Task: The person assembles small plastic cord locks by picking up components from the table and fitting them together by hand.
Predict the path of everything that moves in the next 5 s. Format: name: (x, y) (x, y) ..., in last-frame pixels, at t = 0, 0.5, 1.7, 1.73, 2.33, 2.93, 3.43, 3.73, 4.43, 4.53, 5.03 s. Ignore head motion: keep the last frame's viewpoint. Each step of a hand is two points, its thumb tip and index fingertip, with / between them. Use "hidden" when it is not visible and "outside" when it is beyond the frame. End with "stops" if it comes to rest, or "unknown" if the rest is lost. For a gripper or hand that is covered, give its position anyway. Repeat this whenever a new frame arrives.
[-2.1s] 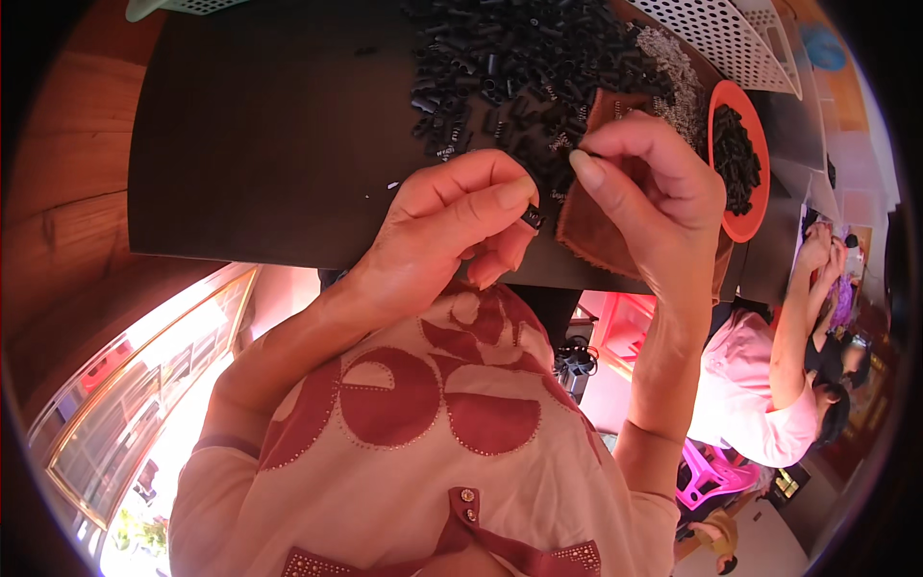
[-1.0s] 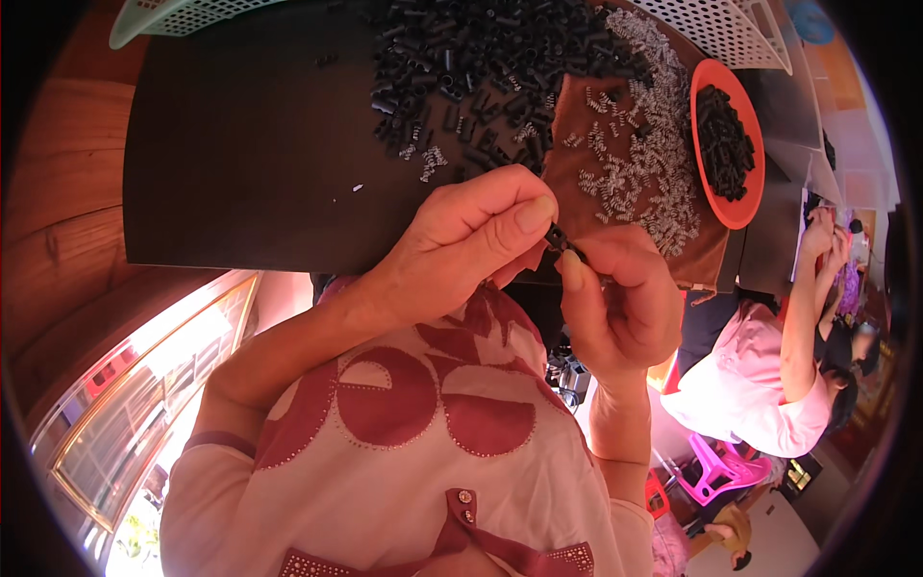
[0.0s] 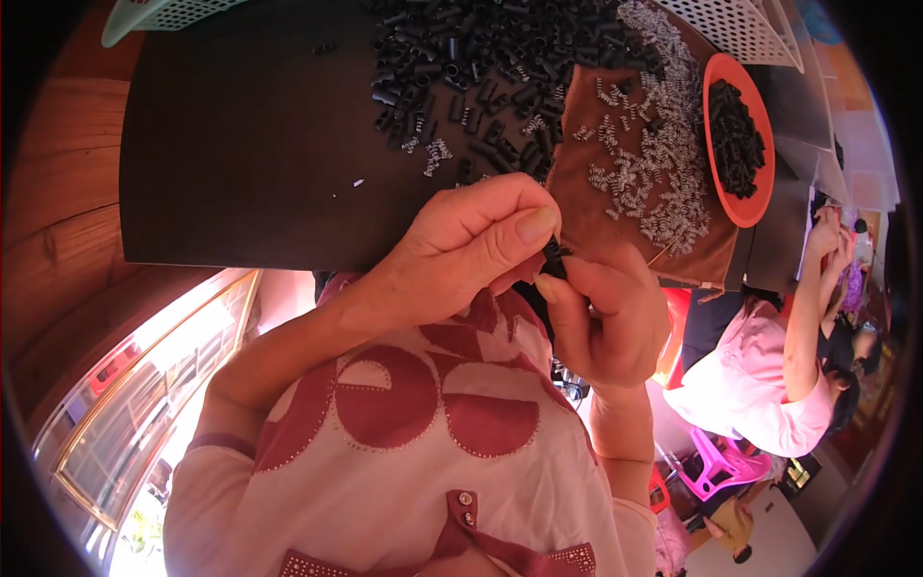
black cord lock barrel: hidden hidden hidden hidden hidden hidden (602, 81) (557, 190) (535, 214) (538, 214) (543, 215)
left hand: (544, 212)/(546, 245) (545, 221)/(544, 252) (552, 252)/(513, 297) (550, 252)/(514, 296) (570, 264)/(537, 279) (560, 261)/(527, 278) (553, 255)/(528, 274) (518, 160)/(536, 214) (511, 178)/(522, 227) (516, 182)/(528, 221) (520, 186)/(528, 222)
right hand: (529, 273)/(572, 259) (525, 282)/(569, 233) (731, 140)/(741, 137) (734, 140)/(744, 136) (645, 93)/(640, 79) (622, 78)/(613, 57) (605, 89)/(612, 73) (574, 199)/(582, 168) (592, 197)/(604, 182) (634, 143)/(639, 134) (617, 84)/(625, 79)

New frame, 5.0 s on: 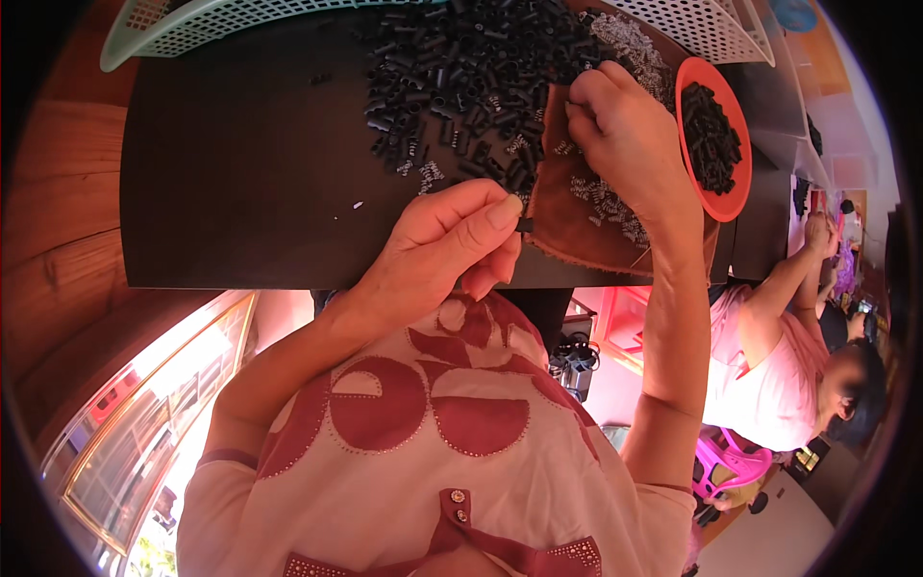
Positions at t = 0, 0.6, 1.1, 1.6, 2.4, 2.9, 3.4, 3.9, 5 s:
black cord lock barrel: (524, 225) (521, 217) (520, 215) (518, 219) (499, 228) (499, 228) (492, 225) (508, 213) (555, 199)
small metal spring: hidden (594, 118) (524, 196) hidden hidden hidden hidden hidden hidden
black cord lock plunger: hidden hidden hidden hidden hidden hidden hidden (548, 148) (580, 220)
left hand: (502, 202)/(511, 232) (497, 195)/(515, 218) (498, 182)/(513, 230) (499, 194)/(517, 225) (482, 200)/(493, 236) (478, 197)/(492, 235) (469, 193)/(488, 227) (479, 175)/(500, 210) (548, 147)/(554, 198)
right hand: (585, 103)/(592, 98) (603, 129)/(602, 123) (539, 204)/(544, 192) (518, 224)/(531, 205) (528, 96)/(516, 82) (516, 97)/(515, 91) (502, 90)/(512, 83) (551, 162)/(563, 155) (572, 229)/(600, 217)

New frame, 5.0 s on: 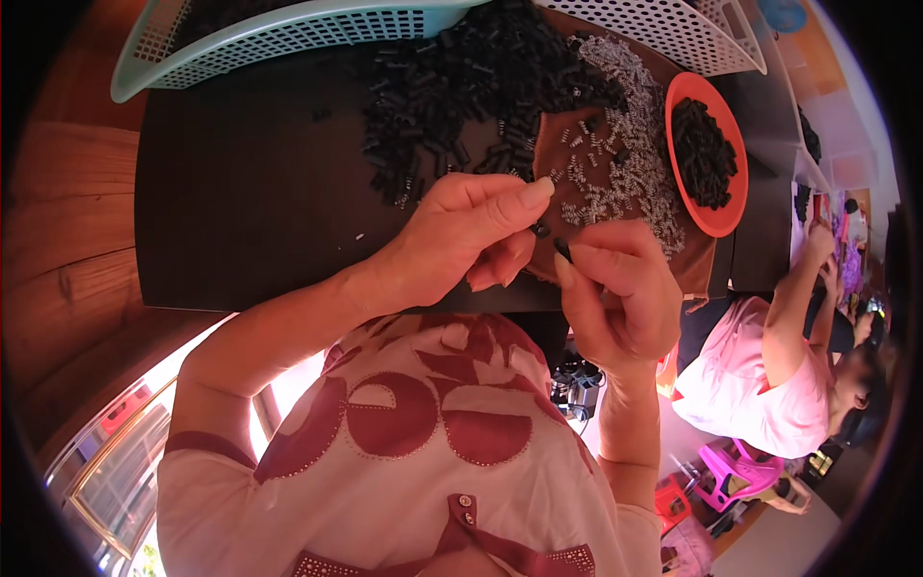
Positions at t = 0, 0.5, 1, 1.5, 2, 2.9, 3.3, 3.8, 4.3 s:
black cord lock barrel: (539, 229) (541, 233) (543, 230) (543, 239) (542, 255) (538, 265) (547, 268) hidden hidden
black cord lock plunger: (562, 250) (551, 245) (554, 240) (553, 248) (550, 266) (538, 274) (547, 276) hidden hidden
left hand: (531, 180)/(540, 228) (534, 182)/(538, 230) (541, 180)/(541, 230) (539, 185)/(541, 237) (548, 208)/(531, 257) (559, 221)/(541, 269) (560, 214)/(522, 277) (536, 200)/(494, 271) (535, 221)/(497, 286)
right hand: (557, 258)/(580, 247) (543, 255)/(568, 239) (544, 251)/(568, 243) (534, 258)/(564, 239) (523, 273)/(559, 259) (506, 273)/(550, 244) (516, 270)/(563, 253) (688, 155)/(693, 147) (617, 158)/(625, 143)

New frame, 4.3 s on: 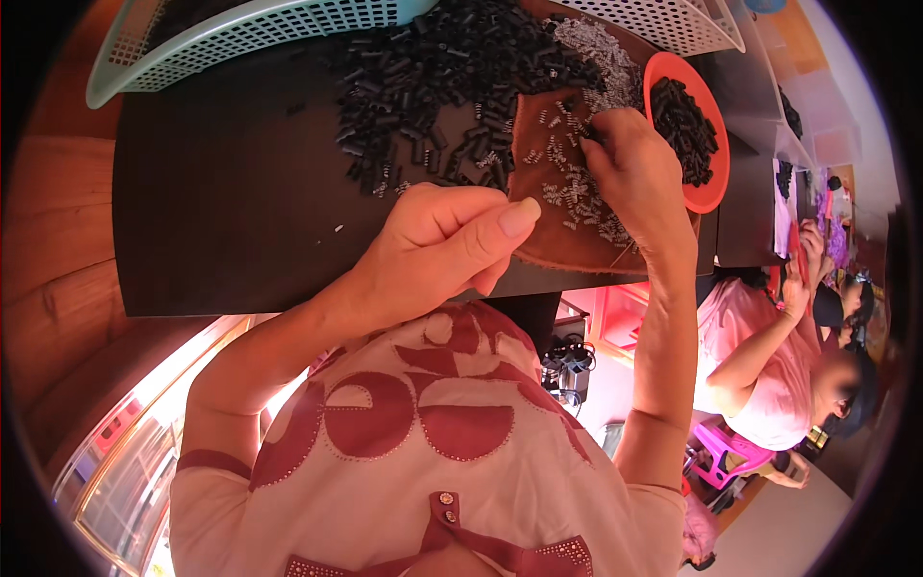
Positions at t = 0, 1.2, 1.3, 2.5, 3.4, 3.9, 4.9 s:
black cord lock barrel: hidden (526, 232) (527, 232) (475, 234) (486, 202) (495, 201) (472, 205)
small metal spring: hidden hidden hidden hidden (587, 162) (562, 206) hidden
left hand: (523, 201)/(486, 271) (511, 177)/(533, 232) (509, 178)/(529, 232) (453, 203)/(473, 231) (459, 170)/(482, 212) (468, 176)/(493, 211) (446, 172)/(467, 215)
right hand: (599, 138)/(607, 124) (534, 237)/(544, 216) (543, 229)/(552, 206) (595, 116)/(593, 108) (603, 159)/(597, 148) (571, 208)/(573, 195) (619, 174)/(619, 162)

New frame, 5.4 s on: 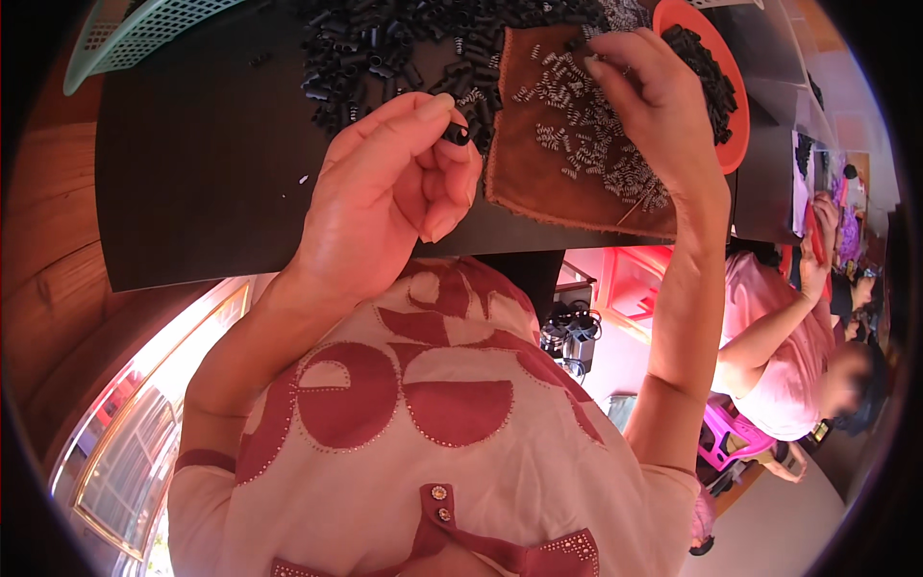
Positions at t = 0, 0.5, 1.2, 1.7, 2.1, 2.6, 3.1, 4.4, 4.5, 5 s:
black cord lock barrel: (456, 133) (444, 133) (456, 139) (462, 130) (477, 141) (478, 157) (387, 224) (373, 184) (369, 179) (408, 175)
small metal spring: hidden hidden (584, 104) (482, 141) (488, 139) hidden hidden hidden hidden hidden
black cord lock plunger: hidden hidden hidden hidden hidden hidden hidden (410, 84) (416, 116) (427, 192)
left hand: (421, 98)/(450, 144) (410, 98)/(438, 143) (420, 104)/(444, 155) (430, 95)/(456, 139) (447, 106)/(478, 142) (448, 126)/(476, 172) (365, 195)/(385, 219) (349, 160)/(374, 188) (340, 149)/(368, 180) (378, 141)/(407, 189)
right hand: (602, 68)/(603, 53) (627, 110)/(620, 97) (580, 111)/(586, 102) (500, 151)/(494, 126) (502, 149)/(505, 134) (470, 170)/(479, 145) (388, 86)/(359, 68) (432, 96)/(419, 76) (435, 120)/(420, 98) (466, 199)/(432, 191)

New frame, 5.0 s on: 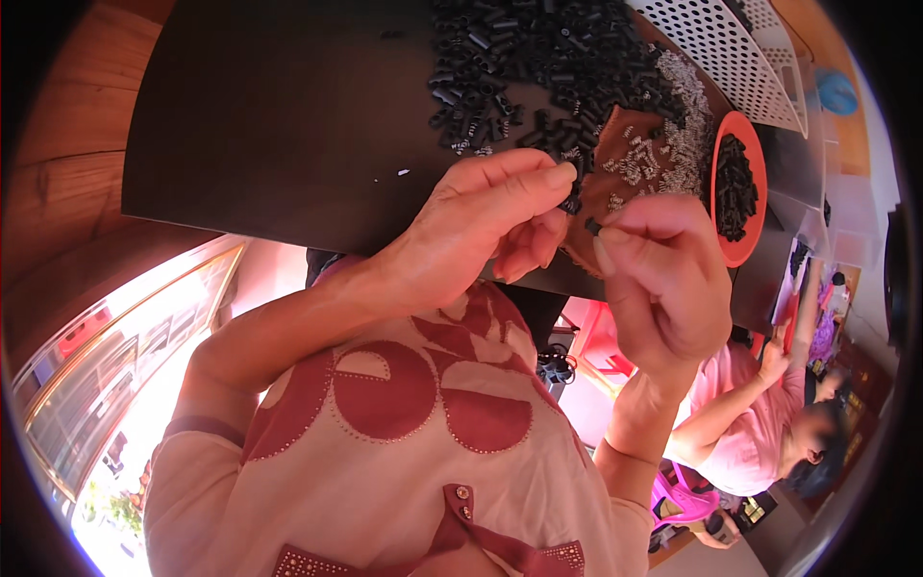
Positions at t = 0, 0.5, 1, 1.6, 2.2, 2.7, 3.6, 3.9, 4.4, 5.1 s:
black cord lock barrel: (570, 205) (589, 231) (584, 235) (580, 237) (579, 235) (581, 246) (581, 249) (584, 252) (578, 249) (575, 262)
black cord lock plunger: (593, 226) (599, 240) (593, 242) (586, 243) (587, 244) (590, 255) (589, 259) (590, 259) (582, 264) (580, 273)
left hand: (556, 168)/(561, 214) (587, 186)/(582, 234) (590, 188)/(570, 239) (591, 193)/(571, 242) (578, 185)/(555, 245) (578, 200)/(577, 246) (583, 202)/(574, 253) (592, 208)/(576, 256) (585, 201)/(568, 253) (584, 214)/(571, 264)
right hand: (609, 240)/(615, 231) (602, 254)/(614, 244) (595, 266)/(601, 259) (594, 261)/(605, 244) (591, 254)/(598, 240) (587, 262)/(606, 254) (584, 271)/(607, 266) (583, 276)/(602, 270) (571, 274)/(591, 256) (570, 273)/(596, 260)

